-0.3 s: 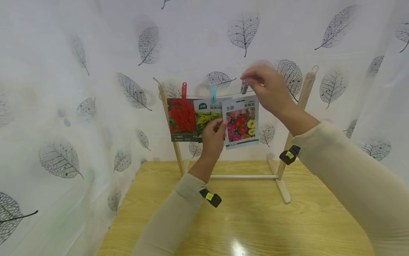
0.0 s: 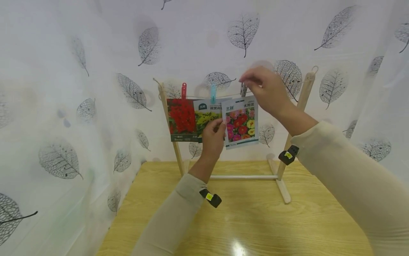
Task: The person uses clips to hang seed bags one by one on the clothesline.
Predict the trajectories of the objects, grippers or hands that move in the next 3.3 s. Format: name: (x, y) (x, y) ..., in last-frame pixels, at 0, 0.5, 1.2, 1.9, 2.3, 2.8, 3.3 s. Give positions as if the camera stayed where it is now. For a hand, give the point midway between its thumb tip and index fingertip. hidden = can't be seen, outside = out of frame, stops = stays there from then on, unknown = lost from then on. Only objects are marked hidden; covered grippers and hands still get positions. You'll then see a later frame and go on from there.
left hand: (226, 120) (226, 119) (226, 119) (226, 121) (224, 121) (223, 123) (217, 126)
right hand: (244, 80) (243, 84) (241, 87) (240, 89) (240, 91) (240, 91) (247, 96)

